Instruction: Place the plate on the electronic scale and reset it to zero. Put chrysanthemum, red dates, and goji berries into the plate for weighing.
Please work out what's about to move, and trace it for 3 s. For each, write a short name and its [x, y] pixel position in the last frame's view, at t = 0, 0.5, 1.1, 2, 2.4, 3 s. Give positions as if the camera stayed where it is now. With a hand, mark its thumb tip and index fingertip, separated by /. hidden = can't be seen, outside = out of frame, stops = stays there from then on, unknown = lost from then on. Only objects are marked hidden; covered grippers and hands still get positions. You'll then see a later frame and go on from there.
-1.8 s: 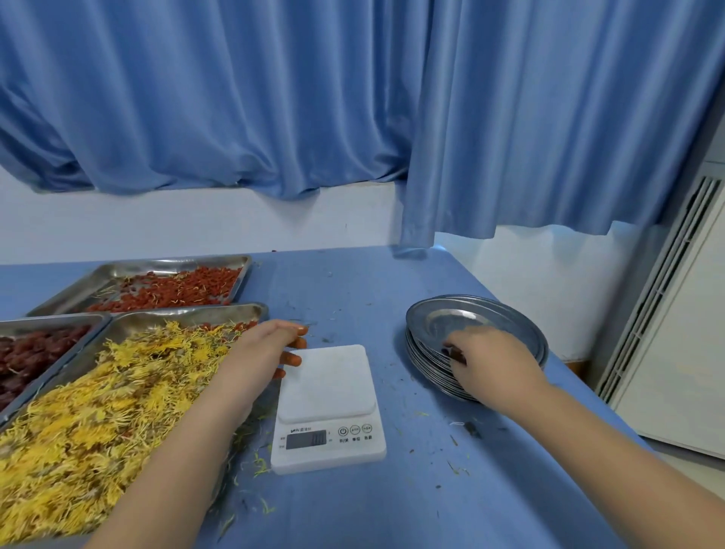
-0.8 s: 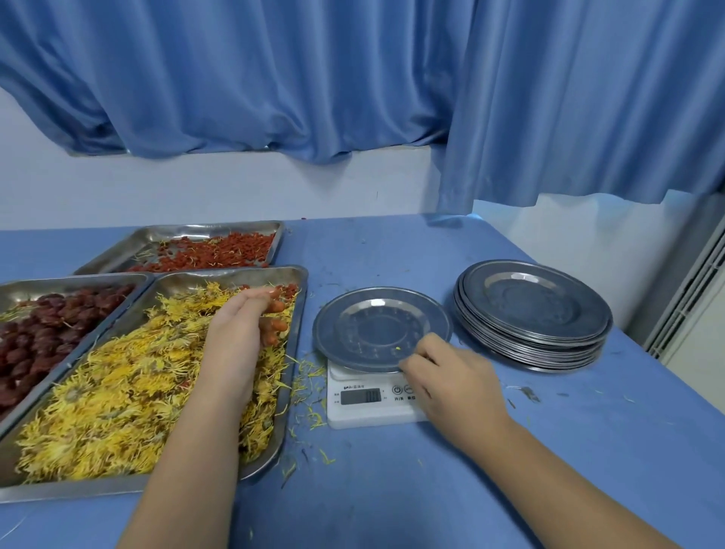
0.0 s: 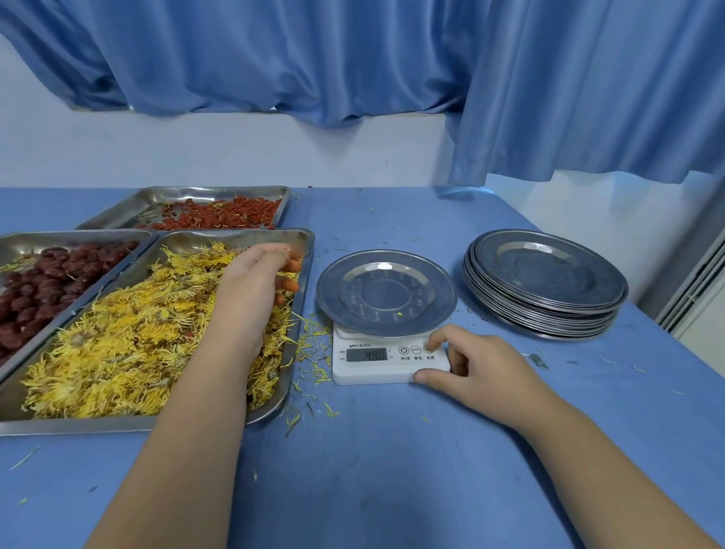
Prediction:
yellow chrysanthemum flower: hidden hidden hidden hidden [189, 277] [176, 257]
left hand: [283, 254]/[297, 251] [291, 254]/[309, 261] [299, 257]/[310, 254] [188, 253]/[199, 238] [202, 296]/[213, 269] [177, 235]/[192, 243]
right hand: [417, 380]/[431, 355] [422, 362]/[434, 359] [429, 330]/[436, 347] [387, 309]/[428, 327] [398, 301]/[439, 322] [400, 299]/[442, 320]

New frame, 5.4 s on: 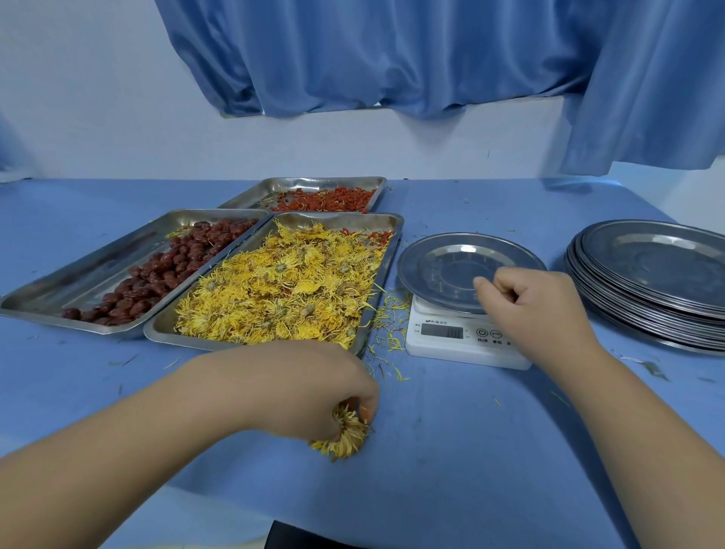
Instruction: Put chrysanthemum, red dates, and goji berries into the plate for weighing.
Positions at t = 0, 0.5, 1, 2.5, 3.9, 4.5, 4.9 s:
yellow chrysanthemum flower: hidden [449, 283] [462, 269] stops
dried red date: hidden hidden hidden [202, 251] [456, 287] stops
right hand: [480, 278]/[523, 305] [524, 253]/[563, 285] [499, 267]/[541, 295] [390, 281]/[379, 288] [459, 179]/[447, 179] [458, 203]/[449, 208] [470, 197]/[460, 198]

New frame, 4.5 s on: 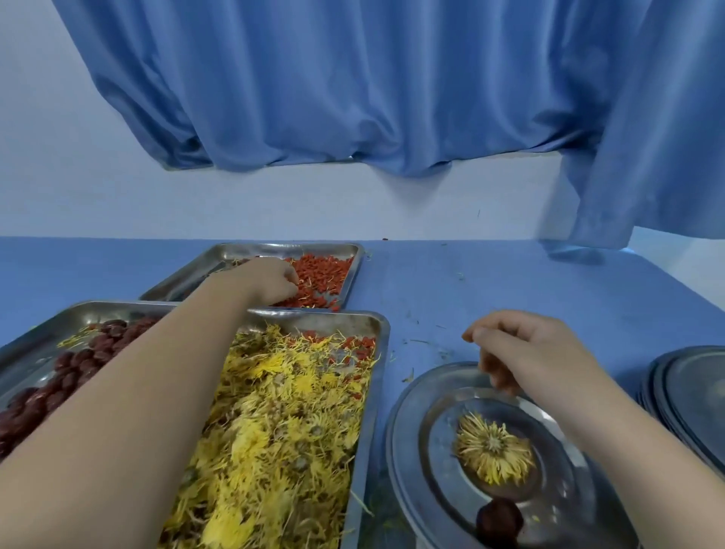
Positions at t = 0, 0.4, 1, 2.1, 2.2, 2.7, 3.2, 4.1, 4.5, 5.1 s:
pinch of red goji berries: hidden hidden [314, 287] [346, 296] [370, 312] [470, 457] [457, 476] [460, 480] stops
left hand: [294, 286]/[296, 286] [308, 303]/[309, 304] [313, 289]/[311, 281] [348, 298]/[359, 292] [374, 320]/[387, 316] [481, 468]/[499, 461] [454, 443]/[481, 429] [459, 433]/[488, 437] [451, 418]/[499, 431] [432, 407]/[496, 412]
right hand: [475, 331]/[463, 342] [492, 321]/[479, 329] [497, 318]/[485, 324] [565, 277]/[548, 286] [583, 272]/[561, 282] [666, 450]/[656, 475] [641, 520]/[632, 537] [639, 518]/[629, 535] [627, 515]/[624, 535] [641, 535]/[620, 540]

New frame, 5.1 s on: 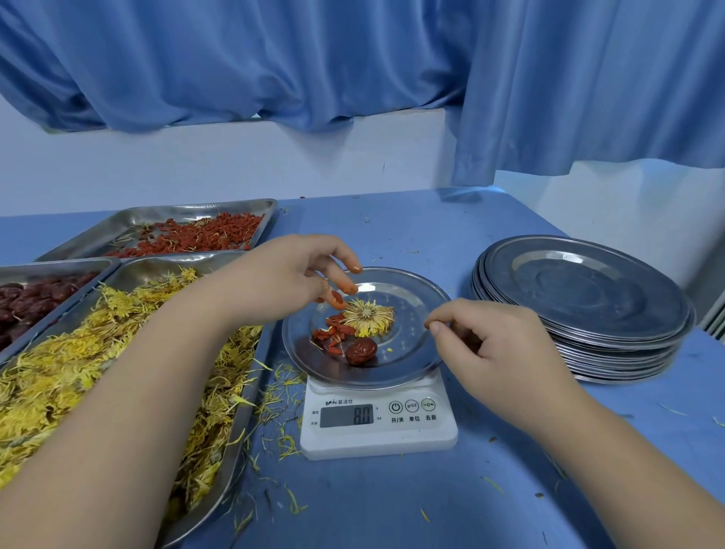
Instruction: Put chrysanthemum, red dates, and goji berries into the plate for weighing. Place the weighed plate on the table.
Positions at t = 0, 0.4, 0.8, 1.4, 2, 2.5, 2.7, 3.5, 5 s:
round metal plate: [368, 327] [368, 327] [368, 327] [371, 327] [354, 238] [330, 220] [317, 217] [283, 193] [318, 203]
left hand: [311, 286]/[355, 278] [346, 301]/[371, 269] [326, 287]/[358, 270] [331, 222]/[344, 223] [206, 167]/[225, 161] [136, 161]/[161, 144] [138, 164]/[166, 143] [195, 163]/[215, 150] [269, 273]/[292, 277]
right hand: [436, 327]/[428, 337] [434, 329]/[426, 338] [433, 330]/[425, 340] [442, 332]/[448, 330] [404, 250]/[407, 242] [358, 229]/[348, 220] [335, 220]/[330, 209] [316, 186]/[314, 184] [554, 325]/[547, 312]

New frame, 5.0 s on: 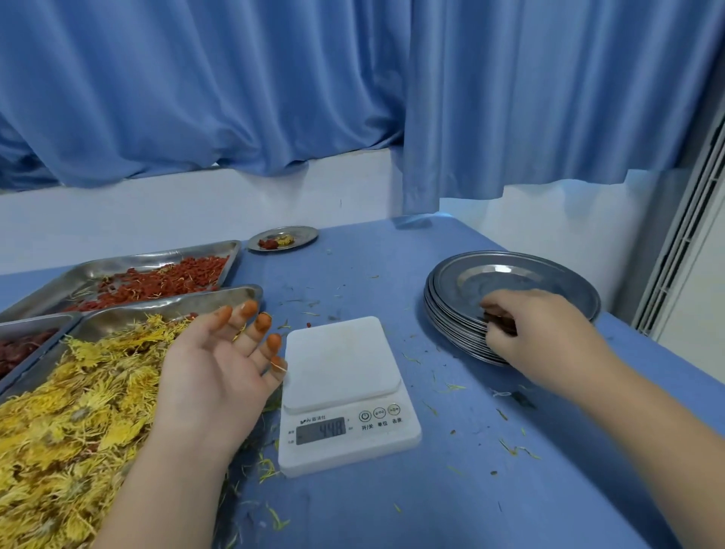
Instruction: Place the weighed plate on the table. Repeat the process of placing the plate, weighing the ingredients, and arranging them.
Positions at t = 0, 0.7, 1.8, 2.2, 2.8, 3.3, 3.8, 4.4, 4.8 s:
round metal plate: [517, 288] [515, 288] [345, 343] [339, 346] stops
left hand: [238, 307]/[259, 308] [236, 310]/[258, 311] [202, 310]/[218, 308] [213, 316]/[230, 312] [228, 317]/[246, 318] [207, 315]/[222, 313] [244, 313]/[257, 311] [241, 304]/[247, 295] [98, 359]/[123, 335]
right hand: [493, 326]/[487, 316] [494, 326]/[488, 319] [391, 377]/[378, 383] [402, 379]/[419, 388] [383, 432]/[390, 406] [387, 412]/[407, 421] [378, 361]/[426, 395] [380, 380]/[426, 404] [364, 381]/[417, 402]

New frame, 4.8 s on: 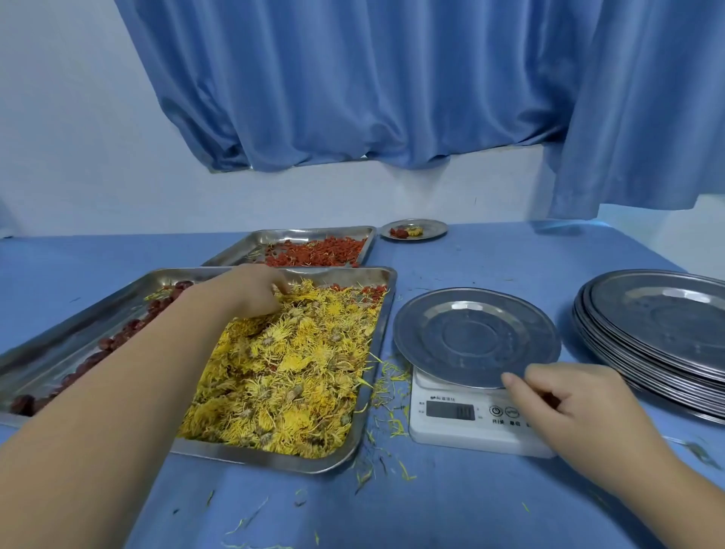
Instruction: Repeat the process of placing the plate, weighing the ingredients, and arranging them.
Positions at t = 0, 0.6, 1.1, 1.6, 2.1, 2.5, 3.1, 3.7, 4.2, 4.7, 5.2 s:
small bunch of yellow chrysanthemums: [285, 294] [288, 259] [437, 294] [468, 337] stops
dried red date: hidden hidden hidden hidden hidden hidden [187, 299] [378, 312] [428, 330] stops
left hand: [276, 304]/[292, 290] [296, 242]/[302, 247] [449, 298]/[459, 285] [459, 297]/[469, 288] [261, 270]/[273, 269] [174, 324]/[196, 312] [188, 298]/[195, 286] [385, 294]/[401, 282] [424, 290]/[427, 292] [321, 237]/[324, 233] [341, 251]/[344, 250]
right hand: [502, 375]/[565, 410] [512, 375]/[571, 409] [517, 369]/[583, 406] [513, 372]/[579, 414] [378, 366]/[381, 377] [369, 373]/[372, 387] [386, 365]/[387, 383] [472, 314]/[467, 333] [481, 304]/[478, 323] [441, 254]/[445, 274] [440, 248]/[454, 267]

